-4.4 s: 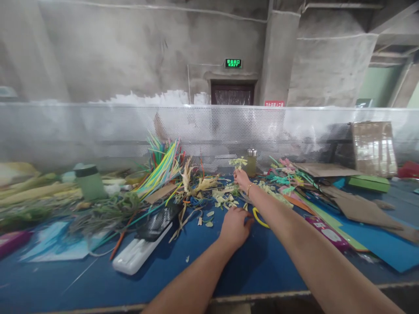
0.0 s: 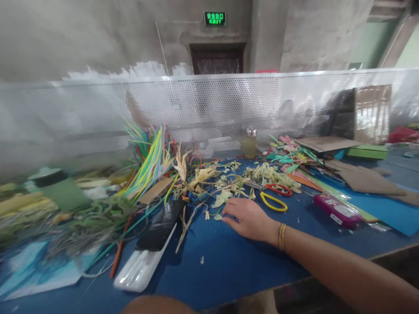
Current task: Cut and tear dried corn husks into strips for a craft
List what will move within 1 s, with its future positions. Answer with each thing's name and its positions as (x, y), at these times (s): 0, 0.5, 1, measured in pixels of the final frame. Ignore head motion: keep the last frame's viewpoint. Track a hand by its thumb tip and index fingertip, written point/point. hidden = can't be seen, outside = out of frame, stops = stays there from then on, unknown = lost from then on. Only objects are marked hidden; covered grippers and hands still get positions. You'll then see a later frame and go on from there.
right hand: (225, 221)/(226, 220) (233, 224)/(234, 225) (250, 199)/(246, 201)

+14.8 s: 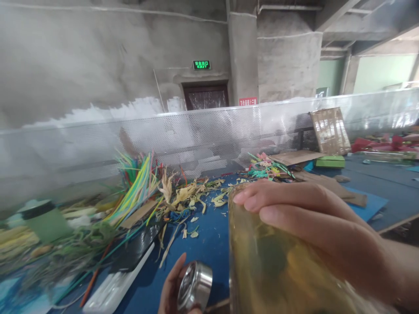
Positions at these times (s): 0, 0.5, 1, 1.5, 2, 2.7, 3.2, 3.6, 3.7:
glass tea bottle: (278, 262) (275, 259) (258, 262) (253, 288) outside outside (273, 311) (270, 305) (269, 303)
silver metal bottle lid: hidden hidden (184, 255) (227, 263) (237, 291) (256, 278) outside (240, 276) (241, 263)
right hand: (284, 242)/(261, 222) (277, 259)/(255, 222) (252, 304)/(244, 252) outside/(228, 254) outside/(238, 269) outside/(244, 270) unknown

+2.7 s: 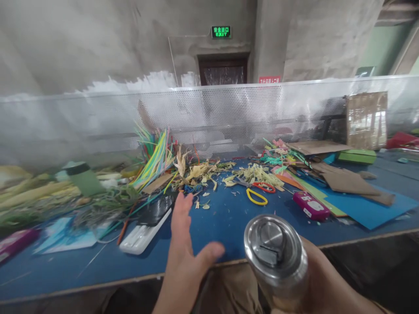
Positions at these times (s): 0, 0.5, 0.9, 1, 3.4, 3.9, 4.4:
glass tea bottle: (283, 283) (280, 277) (278, 272) (278, 270) (244, 152) stops
silver metal bottle lid: (274, 247) (262, 283) (267, 244) (269, 234) (244, 137) stops
left hand: (231, 244)/(188, 194) outside/(281, 216) (287, 298)/(239, 189) (295, 291)/(236, 190) (200, 257)/(196, 236) outside outside

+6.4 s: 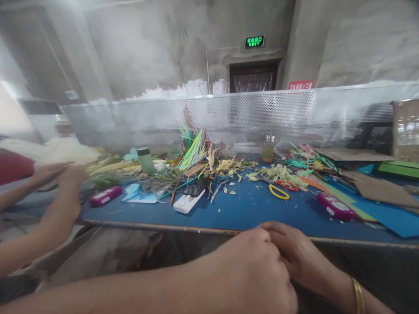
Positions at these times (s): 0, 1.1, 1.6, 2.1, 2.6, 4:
dried corn husk bunch: (226, 165) hidden (246, 157) (257, 162) (254, 159) (250, 162)
right hand: (266, 247)/(255, 240) (252, 180)/(253, 182) (255, 173)/(254, 173) (259, 169)/(256, 170) (256, 169)/(253, 168) (250, 179)/(249, 173)

